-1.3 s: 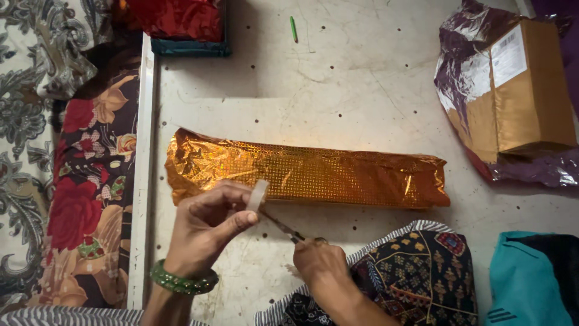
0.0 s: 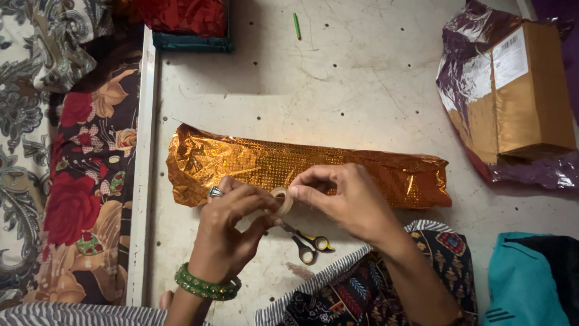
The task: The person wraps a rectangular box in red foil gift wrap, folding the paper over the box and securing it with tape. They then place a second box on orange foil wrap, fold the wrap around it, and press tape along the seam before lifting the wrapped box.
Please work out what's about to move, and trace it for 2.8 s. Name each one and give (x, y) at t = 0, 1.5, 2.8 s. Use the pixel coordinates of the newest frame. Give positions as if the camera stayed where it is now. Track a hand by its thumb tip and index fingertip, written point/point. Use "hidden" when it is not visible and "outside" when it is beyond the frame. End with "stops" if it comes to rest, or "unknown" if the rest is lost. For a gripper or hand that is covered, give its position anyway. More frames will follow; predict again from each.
long box wrapped in orange foil: (309, 170) (309, 170) (287, 86)
left hand: (279, 219)/(274, 208) (205, 223)/(203, 219) (230, 109)/(103, 71)
right hand: (294, 194)/(292, 191) (307, 213)/(295, 194) (273, 155)/(370, 99)

